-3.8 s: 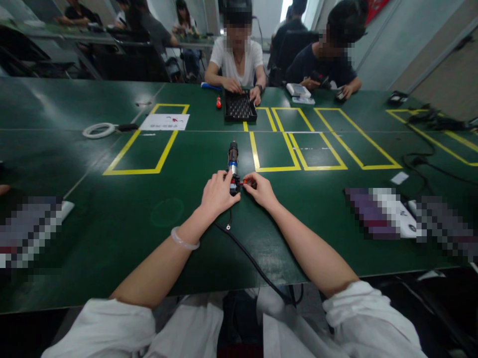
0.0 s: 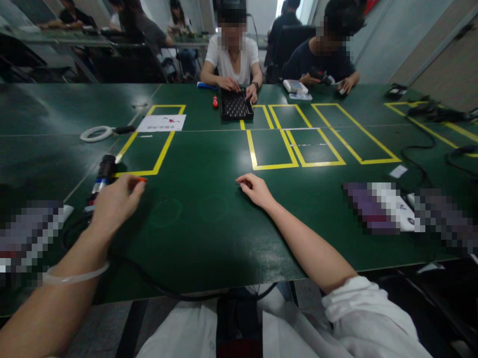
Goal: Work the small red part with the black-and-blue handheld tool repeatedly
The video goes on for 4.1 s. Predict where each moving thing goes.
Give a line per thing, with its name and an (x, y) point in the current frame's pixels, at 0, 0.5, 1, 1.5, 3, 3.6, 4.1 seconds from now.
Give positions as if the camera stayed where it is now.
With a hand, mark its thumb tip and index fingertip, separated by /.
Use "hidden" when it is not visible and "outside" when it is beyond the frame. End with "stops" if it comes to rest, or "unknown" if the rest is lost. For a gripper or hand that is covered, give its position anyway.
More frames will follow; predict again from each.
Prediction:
small red part: (142, 181) (238, 183) stops
left hand: (143, 183)/(138, 181) (239, 181)/(243, 174) (234, 183)/(235, 183) (236, 186)/(234, 182) (235, 187)/(233, 184) (153, 193)/(138, 176) unknown

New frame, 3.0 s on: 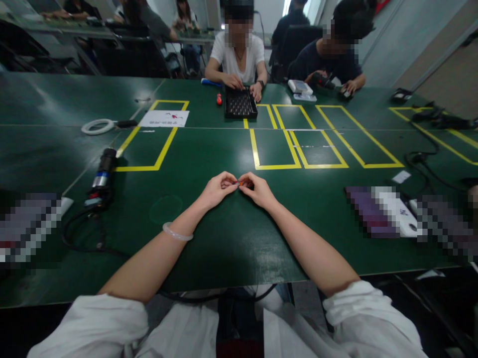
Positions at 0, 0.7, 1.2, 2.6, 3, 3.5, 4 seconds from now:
black-and-blue corded electric screwdriver: (102, 177) (102, 177) hidden (232, 164) stops
left hand: (239, 186)/(236, 183) (155, 189)/(141, 171) unknown
right hand: (240, 187)/(239, 183) (240, 187)/(241, 184) (241, 187)/(241, 184) (244, 183)/(244, 178) (242, 182)/(242, 180) (248, 180)/(243, 173) (248, 181)/(243, 175)

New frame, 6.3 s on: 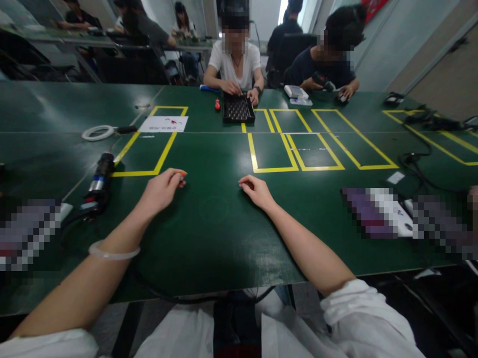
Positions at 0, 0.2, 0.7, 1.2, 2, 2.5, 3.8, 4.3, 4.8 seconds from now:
small red part: (183, 179) (226, 180) (238, 186) stops
left hand: (181, 176)/(185, 176) (227, 177)/(231, 177) (236, 181)/(237, 186) (238, 189)/(237, 186) (236, 191)/(234, 184) (237, 192)/(234, 184) (167, 188)/(158, 175) unknown

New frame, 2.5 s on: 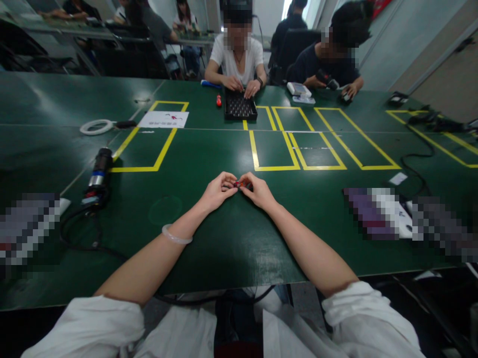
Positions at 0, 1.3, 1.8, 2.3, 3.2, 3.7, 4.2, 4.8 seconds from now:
black-and-blue corded electric screwdriver: (97, 177) (97, 177) hidden hidden (234, 167) stops
left hand: (238, 190)/(235, 182) (166, 185)/(157, 171) unknown

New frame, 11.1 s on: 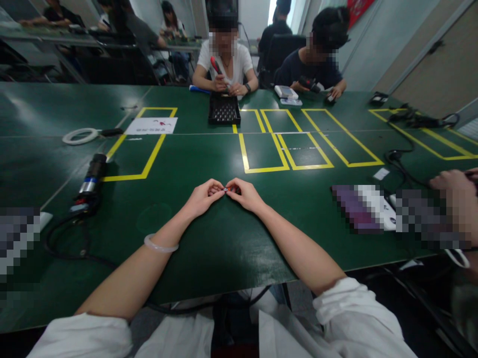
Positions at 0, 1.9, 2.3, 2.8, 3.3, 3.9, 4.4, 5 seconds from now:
black-and-blue corded electric screwdriver: (90, 183) hidden (117, 178) (205, 168) (216, 169) stops
right hand: (228, 193)/(226, 190) (224, 192)/(225, 190) (224, 193)/(224, 190) (231, 189)/(231, 186) (232, 187)/(230, 184) (228, 187)/(224, 184) (232, 189)/(227, 179) (232, 194)/(225, 185)

